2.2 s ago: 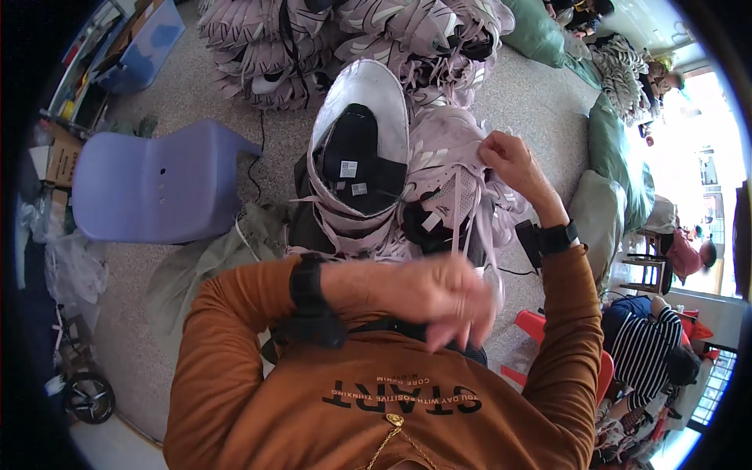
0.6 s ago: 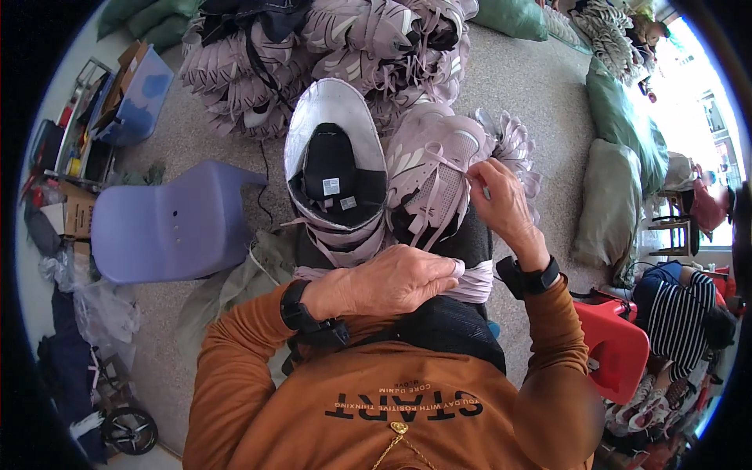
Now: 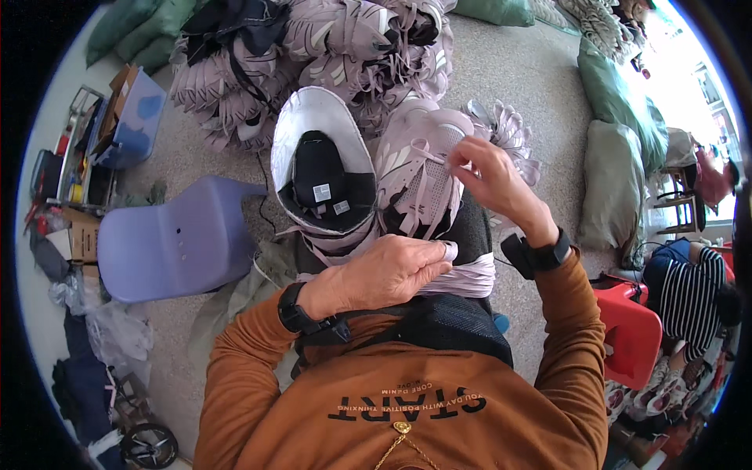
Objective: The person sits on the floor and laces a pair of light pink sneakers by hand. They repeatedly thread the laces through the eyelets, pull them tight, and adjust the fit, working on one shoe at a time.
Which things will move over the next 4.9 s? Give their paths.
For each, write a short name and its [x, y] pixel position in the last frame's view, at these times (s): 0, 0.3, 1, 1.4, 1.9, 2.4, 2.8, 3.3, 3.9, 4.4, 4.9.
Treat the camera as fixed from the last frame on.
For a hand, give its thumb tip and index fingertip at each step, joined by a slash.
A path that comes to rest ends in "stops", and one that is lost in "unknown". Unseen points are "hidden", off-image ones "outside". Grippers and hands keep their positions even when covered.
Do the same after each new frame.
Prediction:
light pink sneaker upper: [425, 169] [426, 169] [423, 170] [423, 166] [429, 174] [429, 174] [426, 170] [432, 165] [443, 172] [431, 171] [440, 166]
light pink shoelace: [428, 207] [428, 206] [414, 243] [406, 268] [418, 234] [430, 222] [429, 230] [415, 223] [443, 227] [436, 226] [426, 217]
left hand: [449, 271]/[449, 258] [443, 271]/[441, 258] [388, 311]/[392, 340] [368, 371]/[365, 397] [430, 296]/[422, 288] [459, 291]/[461, 284] [417, 308]/[419, 331] [421, 313]/[422, 315] [447, 317]/[450, 320] [420, 276]/[418, 278] [438, 204]/[423, 196]
right hand: [457, 171]/[457, 162] [468, 169]/[469, 163] [440, 112]/[453, 108] [433, 108]/[449, 105] [440, 307]/[420, 265] [512, 171]/[506, 153] [432, 110]/[443, 109] [486, 117]/[482, 118] [473, 219]/[460, 218] [451, 187]/[432, 181] [426, 235]/[417, 235]

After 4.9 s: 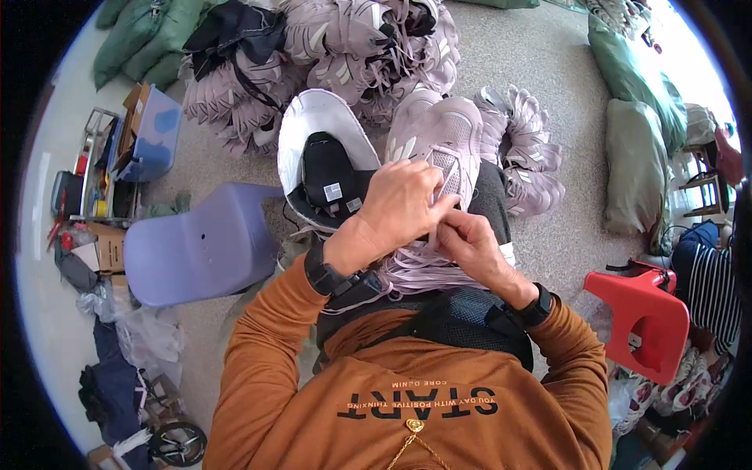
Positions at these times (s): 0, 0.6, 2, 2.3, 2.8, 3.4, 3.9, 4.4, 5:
light pink shoelace: [437, 209] [446, 182] [415, 157] [409, 153] [409, 151] [415, 147] [372, 167] [428, 156] [424, 165]
left hand: [447, 195]/[431, 188] [287, 125]/[294, 143] [459, 206]/[451, 176] [460, 211]/[452, 172] [464, 210]/[457, 165] [458, 180]/[466, 170] [209, 185]/[228, 171] [432, 184]/[432, 168] [398, 216]/[402, 209]
right hand: [438, 227]/[430, 228] [611, 218]/[605, 227] [479, 182]/[477, 175] [479, 181]/[476, 176] [481, 177]/[478, 171] [470, 182]/[482, 183] [471, 182]/[479, 171] [475, 176]/[479, 171] [472, 199]/[490, 196]

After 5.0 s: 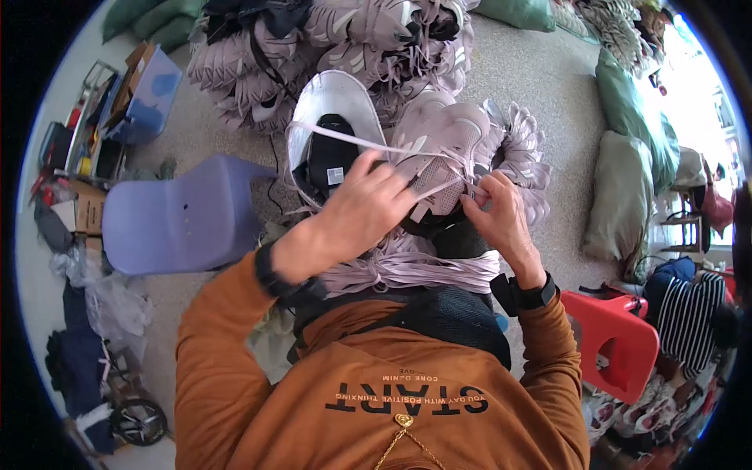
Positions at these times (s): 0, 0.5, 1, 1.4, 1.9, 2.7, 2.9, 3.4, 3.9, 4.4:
light pink shoelace: [429, 162] [431, 161] [433, 161] [434, 160] [448, 164] [430, 148] [465, 165] [476, 169] [467, 162] [474, 166]
left hand: [398, 208]/[402, 202] [323, 290]/[330, 285] [323, 292]/[330, 288] [295, 320]/[307, 313] [439, 159]/[442, 148] [352, 169]/[375, 149] [381, 177]/[394, 165] [413, 143]/[412, 138] [432, 145]/[430, 144] [426, 161]/[427, 148]
right hand: [468, 202]/[486, 202] [464, 190]/[468, 179] [459, 188]/[470, 180] [454, 190]/[467, 179] [463, 190]/[471, 178] [475, 144]/[474, 137] [560, 162]/[548, 156] [579, 207]/[571, 203] [529, 217]/[525, 212] [513, 204]/[510, 196]

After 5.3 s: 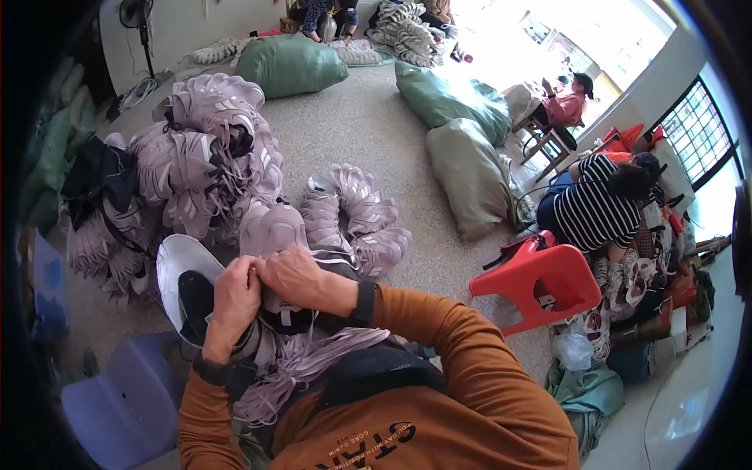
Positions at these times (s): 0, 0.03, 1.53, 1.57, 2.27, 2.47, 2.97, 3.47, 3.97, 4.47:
light pink sneaker upper: [284, 253] [287, 253] [286, 267] [286, 267] [278, 265] [280, 261] [281, 263] stops
light pink shoelace: [273, 280] [274, 280] [293, 261] [293, 261] [296, 284] [294, 274] [288, 264] [285, 263] [280, 293] [267, 270]
left hand: [254, 273]/[253, 272] [256, 273]/[254, 273] [280, 263]/[270, 262] [281, 264]/[270, 262] [302, 305]/[295, 305] [307, 296]/[297, 291] [312, 310]/[301, 300] [302, 290]/[298, 287] [258, 277]/[263, 267] [189, 283]/[189, 275]
right hand: [270, 277]/[271, 269] [271, 280]/[272, 271] [307, 270]/[322, 275] [307, 271]/[323, 278] [324, 316]/[327, 316] [319, 353]/[317, 350] [314, 357]/[308, 352] [313, 355]/[311, 352] [342, 317]/[344, 322] [363, 246]/[369, 268]

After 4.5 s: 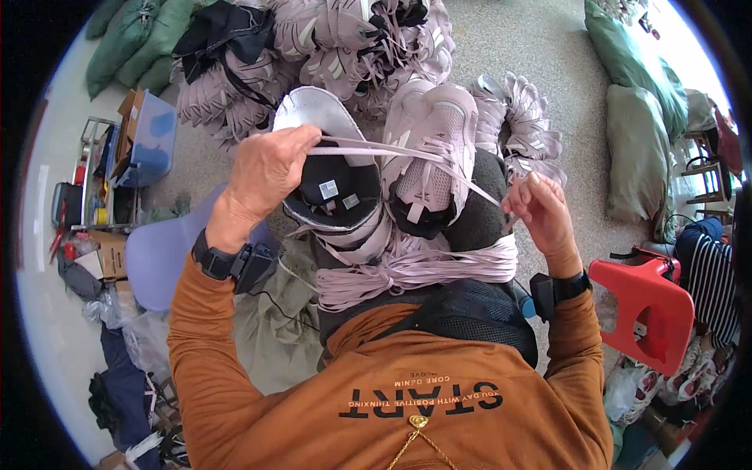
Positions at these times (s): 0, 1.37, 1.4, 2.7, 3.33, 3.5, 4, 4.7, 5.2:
light pink shoelace: [417, 155] [423, 157] [424, 156] [450, 161] [439, 156] [421, 150] stops
left hand: [312, 143]/[315, 135] [170, 168]/[172, 169] [169, 165]/[170, 167] [415, 145]/[407, 145] [421, 168]/[414, 157] [448, 206]/[443, 180] [461, 201]/[453, 174] [448, 182]/[460, 173] [455, 179]/[461, 167]
right hand: [536, 173]/[531, 201] [631, 228]/[627, 223] [631, 227]/[628, 221] [487, 183]/[481, 182] [478, 180]/[476, 176] [476, 178]/[474, 175] [474, 176]/[471, 170] [463, 182]/[481, 184] [470, 184]/[484, 187]

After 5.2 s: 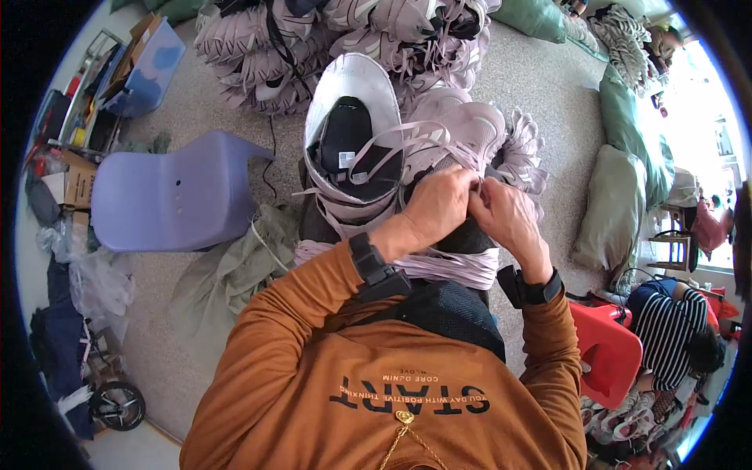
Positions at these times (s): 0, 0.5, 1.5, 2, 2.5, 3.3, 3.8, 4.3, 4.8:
light pink shoelace: [444, 148] [454, 163] [466, 161] [465, 165] [435, 158] [443, 146] [435, 145] [480, 182] [464, 171]
left hand: [468, 184]/[475, 176] [441, 179]/[442, 184] [450, 170]/[451, 163] [454, 169]/[454, 163] [361, 131]/[358, 132] [433, 161]/[438, 144] [431, 151]/[430, 147] [440, 161]/[435, 155] [458, 148]/[463, 142]
right hand: [478, 193]/[488, 199] [475, 196]/[489, 195] [483, 181]/[488, 178] [483, 185]/[481, 186] [478, 189]/[489, 184] [454, 164]/[454, 156] [442, 162]/[450, 156] [558, 277]/[562, 284] [491, 187]/[493, 179]

